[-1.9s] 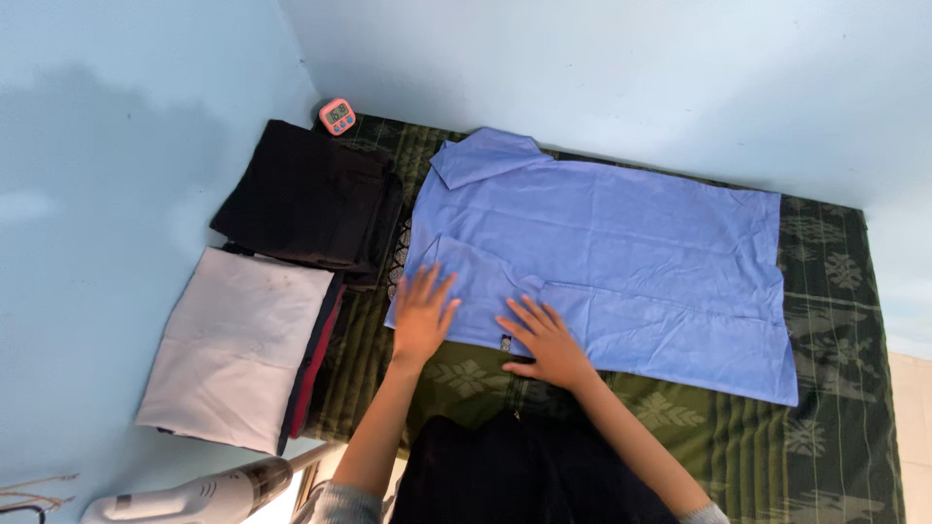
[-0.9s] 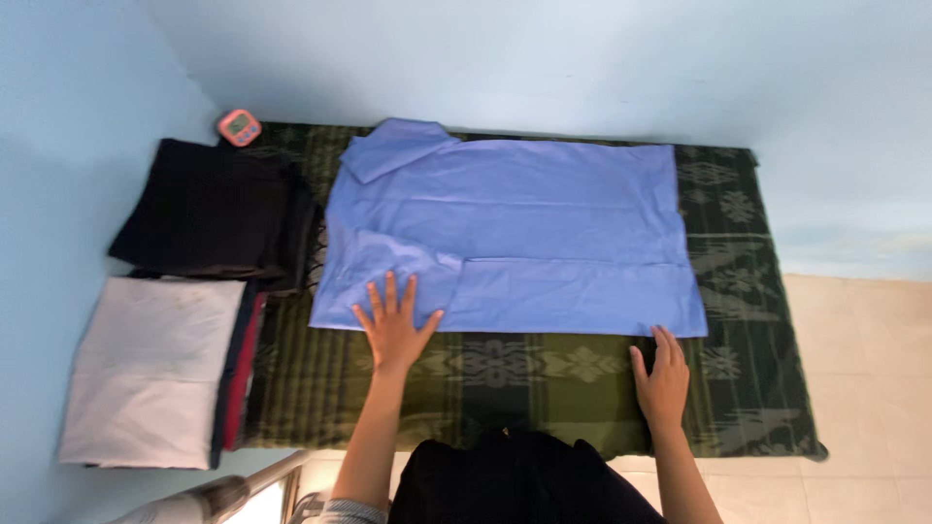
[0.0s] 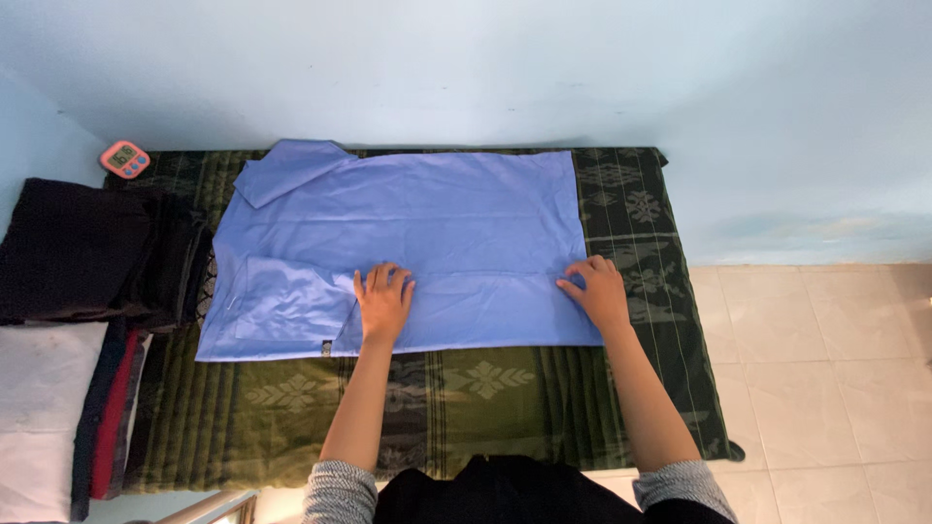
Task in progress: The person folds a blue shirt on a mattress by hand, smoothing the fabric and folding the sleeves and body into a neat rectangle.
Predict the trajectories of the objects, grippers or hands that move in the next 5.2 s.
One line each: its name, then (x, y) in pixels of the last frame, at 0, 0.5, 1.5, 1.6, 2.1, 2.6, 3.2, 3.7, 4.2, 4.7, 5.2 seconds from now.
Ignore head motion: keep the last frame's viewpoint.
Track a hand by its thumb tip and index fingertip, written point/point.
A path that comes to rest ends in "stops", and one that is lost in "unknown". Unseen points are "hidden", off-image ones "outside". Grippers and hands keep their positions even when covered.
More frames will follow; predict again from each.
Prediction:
blue shirt with patterned trim: (403, 253) (401, 254) (397, 249) (397, 249) (397, 249) (401, 249) (410, 265) (423, 284) (411, 283) (416, 286) (409, 273)
left hand: (411, 285)/(406, 274) (414, 284)/(406, 266) (430, 270)/(411, 240) (429, 268)/(411, 239) (485, 339)/(480, 297) (395, 342)/(413, 316) (400, 362)/(426, 338) (245, 390)/(244, 397) (229, 378)/(224, 395) (226, 389)/(207, 381) (330, 313)/(314, 286)
right hand: (562, 284)/(572, 274) (576, 234)/(583, 231) (576, 251)/(601, 225) (578, 254)/(603, 229) (570, 337)/(587, 293) (596, 336)/(594, 324) (623, 362)/(615, 351) (485, 376)/(483, 361) (459, 374)/(459, 370) (458, 381)/(459, 374) (527, 298)/(535, 271)

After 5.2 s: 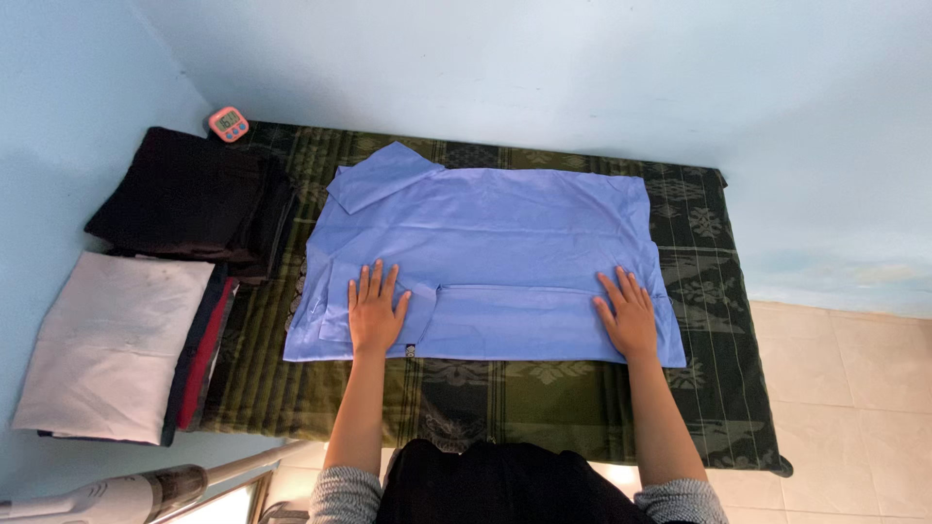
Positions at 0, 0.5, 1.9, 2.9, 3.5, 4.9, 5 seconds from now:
blue shirt with patterned trim: (485, 262) (485, 262) (479, 285) (480, 291) (478, 281) (502, 287) (502, 287)
left hand: (407, 293)/(394, 266) (397, 279)/(391, 268) (358, 318)/(364, 305) (316, 221)/(310, 224) (317, 213)/(314, 221) (409, 283)/(390, 257) (409, 286)/(390, 259)
right hand: (595, 298)/(603, 273) (555, 268)/(553, 258) (523, 288)/(510, 272) (484, 224)/(489, 221) (482, 215)/(487, 215) (628, 314)/(643, 294) (641, 320)/(654, 298)

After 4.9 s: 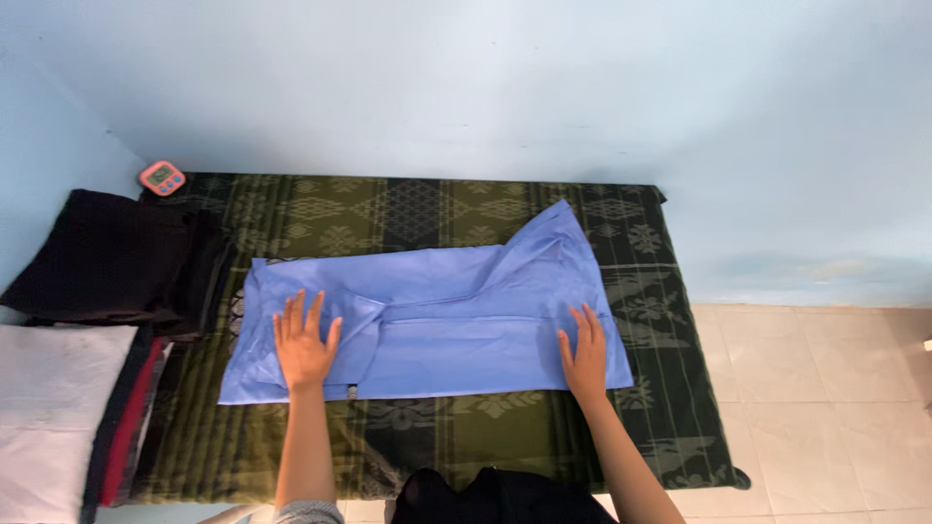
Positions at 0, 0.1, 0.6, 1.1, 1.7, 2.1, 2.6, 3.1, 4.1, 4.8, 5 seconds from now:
left hand: (339, 317)/(317, 291) (338, 319)/(317, 293) (478, 293)/(465, 272) (473, 298)/(477, 284) (483, 303)/(476, 297) (480, 302)/(475, 298) (483, 306)/(475, 294) (480, 302)/(477, 298) (532, 259)/(529, 254) (519, 302)/(519, 289) (491, 258)/(493, 246)
right hand: (560, 333)/(573, 311) (572, 338)/(584, 315) (582, 278)/(576, 262) (561, 236)/(548, 222) (590, 295)/(585, 284) (576, 244)/(580, 242) (591, 258)/(597, 252) (596, 297)/(601, 290) (559, 293)/(561, 272) (607, 281)/(615, 281) (601, 245)/(604, 238)

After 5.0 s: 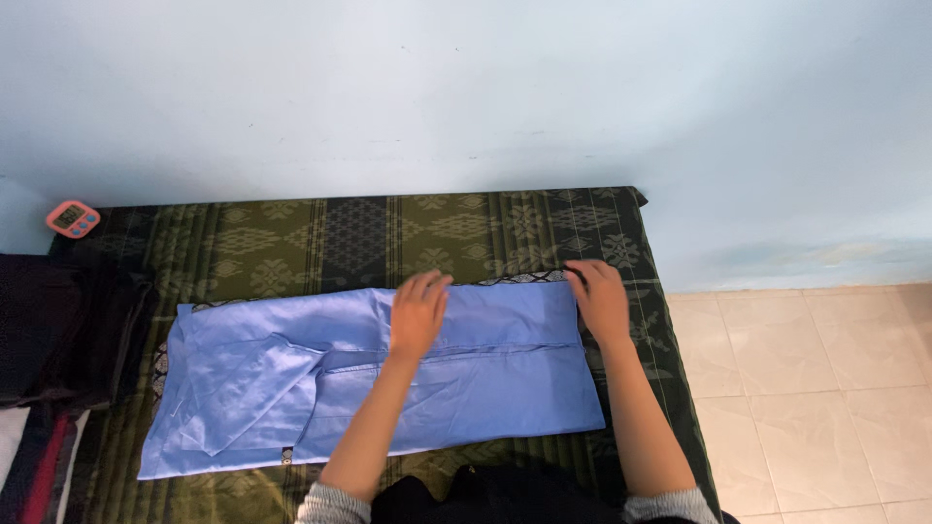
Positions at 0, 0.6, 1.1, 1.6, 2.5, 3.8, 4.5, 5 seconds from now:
blue shirt with patterned trim: (373, 374) (367, 372) (360, 368) (367, 380) (371, 371) (343, 384) (341, 393) (336, 393)
left hand: (446, 295)/(447, 282) (425, 305)/(419, 290) (397, 352)/(390, 335) (392, 337)/(383, 324) (300, 382)/(276, 354) (211, 445)/(211, 420) (174, 363)/(182, 346) (181, 390)/(170, 358)
right hand: (567, 274)/(571, 265) (545, 286)/(546, 269) (529, 338)/(529, 329) (514, 329)/(519, 313) (488, 322)/(511, 285) (284, 379)/(297, 358) (305, 347)/(312, 336) (296, 366)/(306, 334)

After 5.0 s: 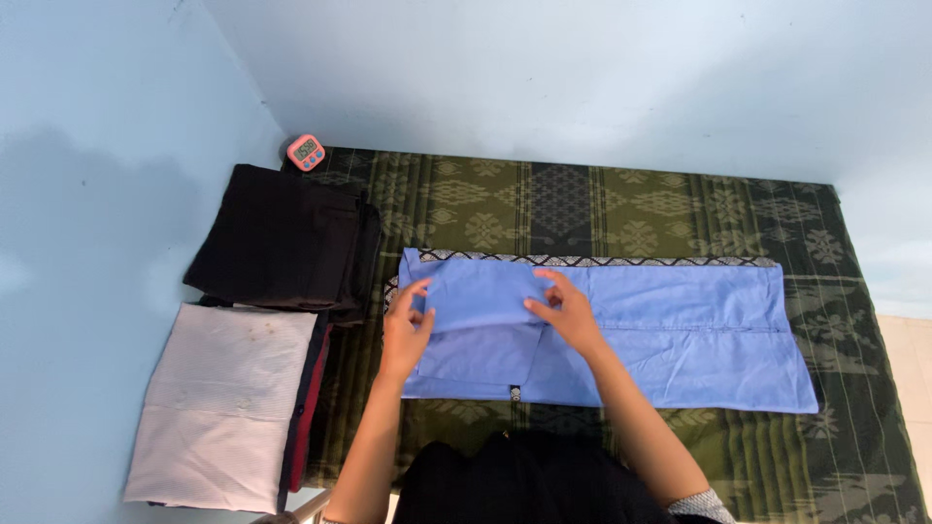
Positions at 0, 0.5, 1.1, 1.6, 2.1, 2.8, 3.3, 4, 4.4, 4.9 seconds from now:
left hand: (431, 313)/(429, 282) (417, 298)/(409, 291) (402, 258)/(398, 266) (404, 254)/(401, 256) (451, 271)/(442, 244) (546, 283)/(527, 250) (598, 304)/(578, 264) (630, 291)/(620, 255) (601, 315)/(583, 285) (408, 386)/(396, 369)
right hand: (527, 306)/(534, 279) (480, 345)/(474, 329) (522, 295)/(526, 274) (537, 295)/(541, 265) (543, 300)/(553, 268) (658, 328)/(668, 300) (743, 307)/(765, 286) (719, 289)/(745, 259) (730, 289)/(752, 258) (608, 319)/(620, 277)

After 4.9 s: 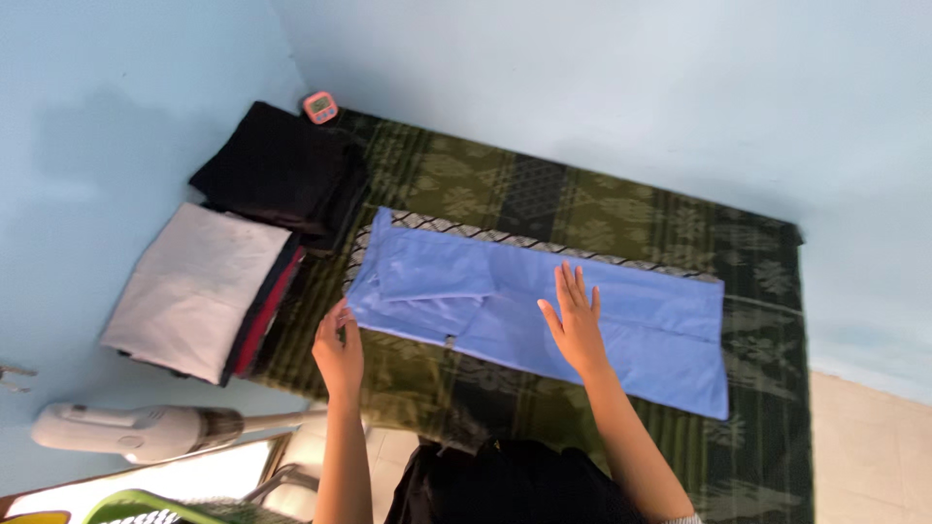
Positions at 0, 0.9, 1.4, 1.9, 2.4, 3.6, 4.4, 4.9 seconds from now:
blue shirt with patterned trim: (539, 311) (522, 307) (532, 309) (585, 324) (617, 331) (599, 326) (502, 300) (502, 300)
left hand: (348, 317)/(342, 300) (347, 311)/(335, 316) (395, 312)/(385, 307) (567, 373)/(563, 369) (706, 404)/(704, 399) (518, 286)/(506, 278) (407, 338)/(401, 291) (421, 327)/(416, 298)
right hand: (540, 301)/(559, 267) (387, 231)/(381, 209) (453, 221)/(449, 213) (594, 272)/(587, 273) (698, 291)/(698, 275) (669, 345)/(678, 330) (586, 378)/(611, 341) (580, 346)/(596, 336)

